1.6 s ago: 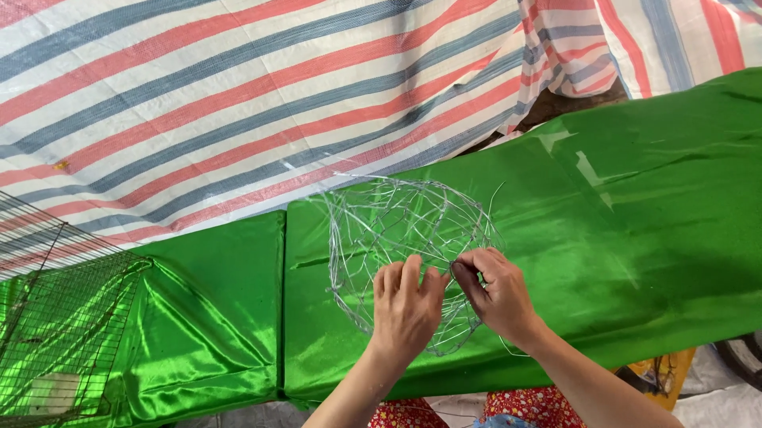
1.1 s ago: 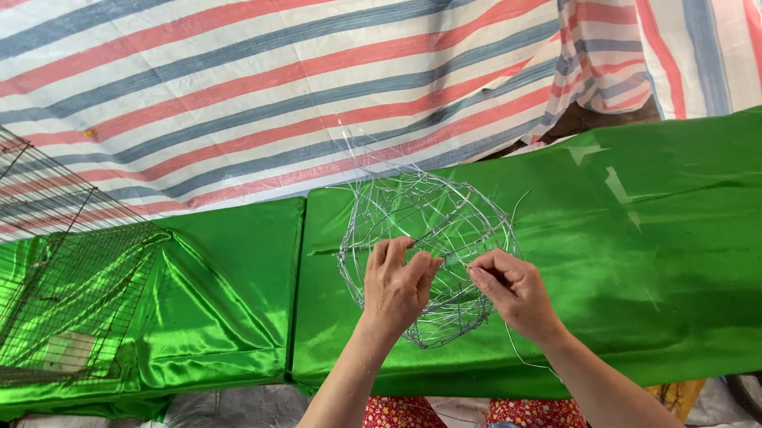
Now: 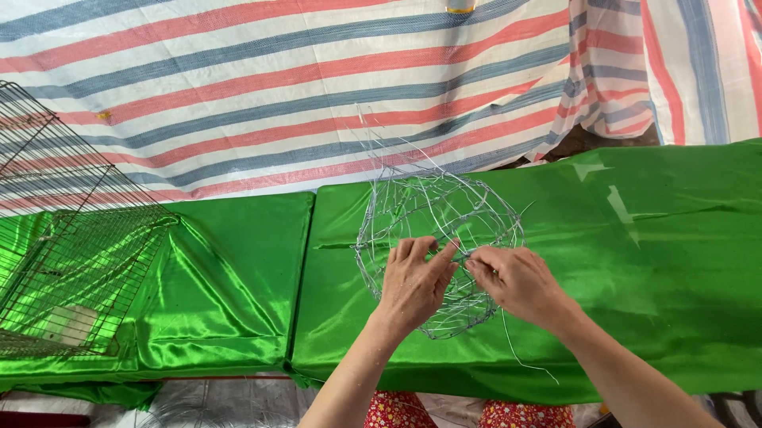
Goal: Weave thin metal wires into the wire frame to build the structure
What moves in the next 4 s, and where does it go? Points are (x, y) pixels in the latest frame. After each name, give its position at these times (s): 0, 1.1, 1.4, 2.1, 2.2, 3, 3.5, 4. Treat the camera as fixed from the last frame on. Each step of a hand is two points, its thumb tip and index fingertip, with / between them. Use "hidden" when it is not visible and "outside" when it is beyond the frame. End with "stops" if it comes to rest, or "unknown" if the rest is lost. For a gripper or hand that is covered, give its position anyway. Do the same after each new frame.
round wire frame: (437, 252) (441, 251) (438, 245) (441, 246) (446, 247) (447, 241) (452, 245) (453, 243)
thin metal wire strand: (464, 254) (468, 255) (480, 284) (478, 278) (480, 276) (495, 271) (502, 264) (505, 278)
left hand: (454, 263)/(455, 245) (453, 254)/(455, 246) (444, 245)/(445, 237) (447, 244)/(450, 239) (459, 251)/(459, 244) (456, 242)/(454, 238) (475, 254)/(468, 250) (474, 247)/(471, 237)
right hand: (475, 270)/(471, 276) (476, 263)/(482, 285) (483, 296)/(500, 315) (471, 268)/(473, 291) (468, 263)/(474, 279) (494, 283)/(481, 289) (501, 271)/(483, 266) (501, 287)/(489, 281)

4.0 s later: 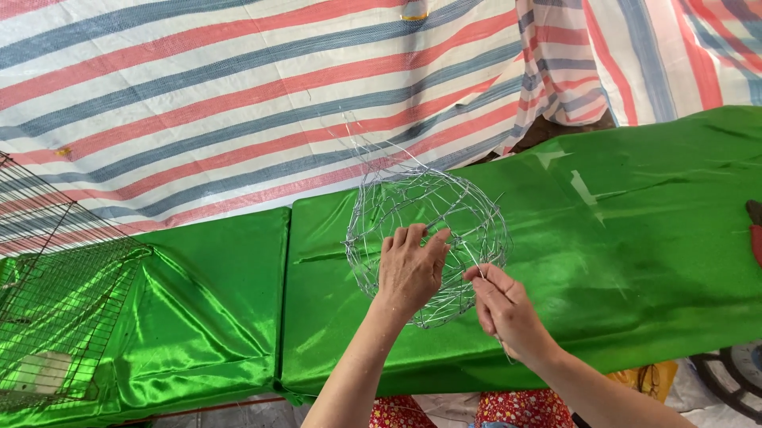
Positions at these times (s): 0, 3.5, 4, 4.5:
round wire frame: (426, 245) (437, 254) (443, 266) (425, 259)
thin metal wire strand: (480, 273) (415, 158) (425, 175) (398, 157)
right hand: (477, 282)/(466, 278) (422, 176)/(420, 188) (429, 186)/(427, 199) (393, 168)/(397, 187)

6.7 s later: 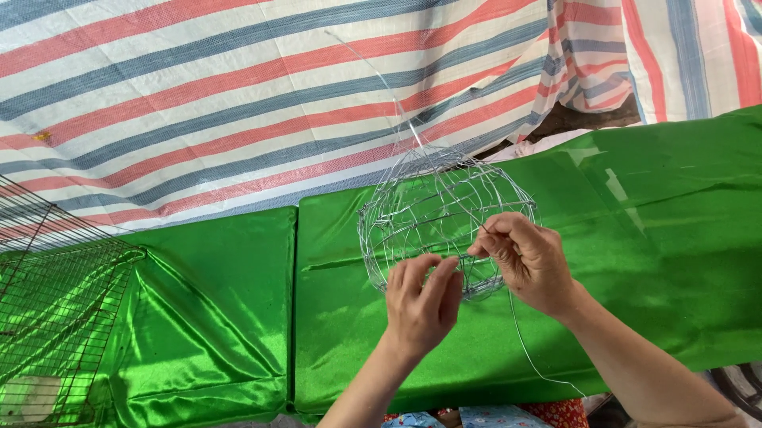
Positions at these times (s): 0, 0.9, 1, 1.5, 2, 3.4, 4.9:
round wire frame: (448, 228) (454, 236) (455, 236) (454, 238) (454, 240) (453, 243) (462, 245)
thin metal wire strand: (458, 202) (466, 200) (466, 204) (459, 210) (450, 208) (443, 185) (450, 194)
left hand: (454, 268)/(454, 257) (443, 276)/(442, 257) (447, 280)/(445, 257) (457, 280)/(458, 259) (467, 291)/(459, 265) (464, 297)/(465, 283) (457, 308)/(452, 279)
right hand: (481, 240)/(483, 241) (480, 235)/(477, 239) (479, 231)/(477, 236) (472, 234)/(472, 240) (468, 228)/(465, 241) (455, 201)/(450, 205) (459, 205)/(461, 205)

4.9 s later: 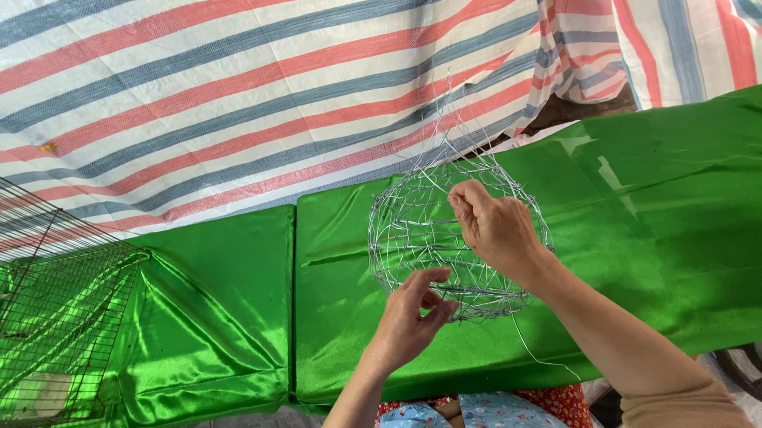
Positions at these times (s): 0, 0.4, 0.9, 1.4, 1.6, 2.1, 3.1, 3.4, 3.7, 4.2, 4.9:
round wire frame: (460, 241) (457, 246) (457, 253) (459, 256) (461, 256) (464, 251) (458, 243) (459, 235) (459, 227) (470, 221) (476, 220)
thin metal wire strand: (445, 190) (433, 199) (435, 208) (428, 217) (426, 220) (427, 213) (432, 202) (434, 191) (437, 179) (452, 176) (453, 173)
left hand: (456, 305)/(451, 276) (436, 309)/(444, 288) (446, 323)/(437, 293) (435, 328)/(422, 287) (433, 327)/(420, 290) (424, 326)/(407, 299) (434, 314)/(436, 308) (431, 311)/(434, 301) (437, 306)/(437, 291) (451, 303)/(452, 289) (451, 279)/(452, 265)
right hand: (455, 201)/(457, 201) (443, 209)/(446, 207) (442, 214)/(447, 213) (435, 241)/(437, 230) (434, 248)/(435, 228) (436, 240)/(435, 219) (439, 230)/(440, 208) (442, 219)/(443, 197) (445, 203)/(444, 185) (465, 197)/(460, 179) (466, 196)/(462, 180)

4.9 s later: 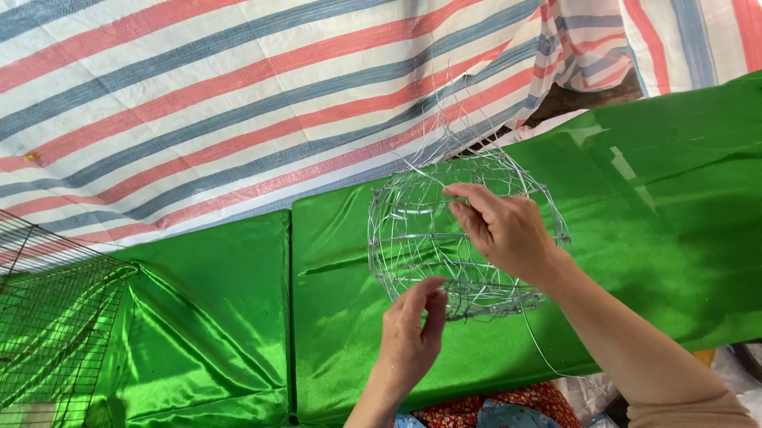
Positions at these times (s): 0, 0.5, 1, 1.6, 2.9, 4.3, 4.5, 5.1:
round wire frame: (467, 235) (466, 234) (470, 238) (474, 244) (473, 263) (471, 259) (473, 253) (478, 261)
thin metal wire strand: (441, 185) (447, 176) (457, 193) (470, 198) (487, 187) (471, 180) (472, 168) (471, 179)
left hand: (442, 299)/(443, 283) (430, 279)/(429, 264) (449, 275)/(444, 250) (484, 261)/(458, 257) (485, 314)/(458, 319) (428, 290)/(428, 276) (427, 286)/(429, 272) (418, 263)/(422, 255)
right hand: (455, 210)/(451, 193) (452, 192)/(453, 187) (464, 208)/(466, 210) (474, 213)/(479, 221) (483, 234)/(485, 221) (472, 207)/(480, 202) (472, 196)/(480, 189) (472, 213)/(473, 205)

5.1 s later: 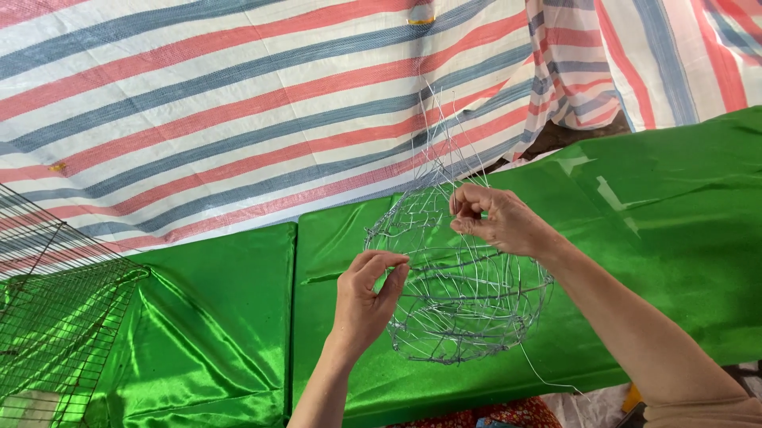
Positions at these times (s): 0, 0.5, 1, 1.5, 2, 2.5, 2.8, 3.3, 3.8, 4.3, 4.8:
round wire frame: (458, 267) (435, 218) (425, 237) (423, 232) (423, 221) (423, 221) (424, 223) (426, 225) (429, 227) stops
thin metal wire strand: (455, 196) (445, 209) (440, 232) (437, 215) (439, 188) (439, 188) (438, 192) (437, 201) (441, 208) (444, 218) (444, 223)
left hand: (404, 266)/(409, 259) (423, 251)/(423, 237) (411, 252)/(407, 227) (388, 254)/(383, 234) (378, 258)/(376, 244) (381, 260)/(379, 246) (414, 268)/(391, 242) (411, 274)/(388, 237) (421, 279)/(394, 243) (417, 274)/(399, 251) (440, 258)/(430, 243)
right hand: (455, 226)/(456, 219) (444, 233)/(454, 237) (438, 250)/(447, 251) (438, 233)/(443, 232) (438, 209)/(439, 207) (438, 207)/(438, 204) (439, 209)/(438, 209) (437, 218)/(442, 221) (441, 229)/(447, 229) (445, 239)/(452, 239) (442, 243)/(446, 234)

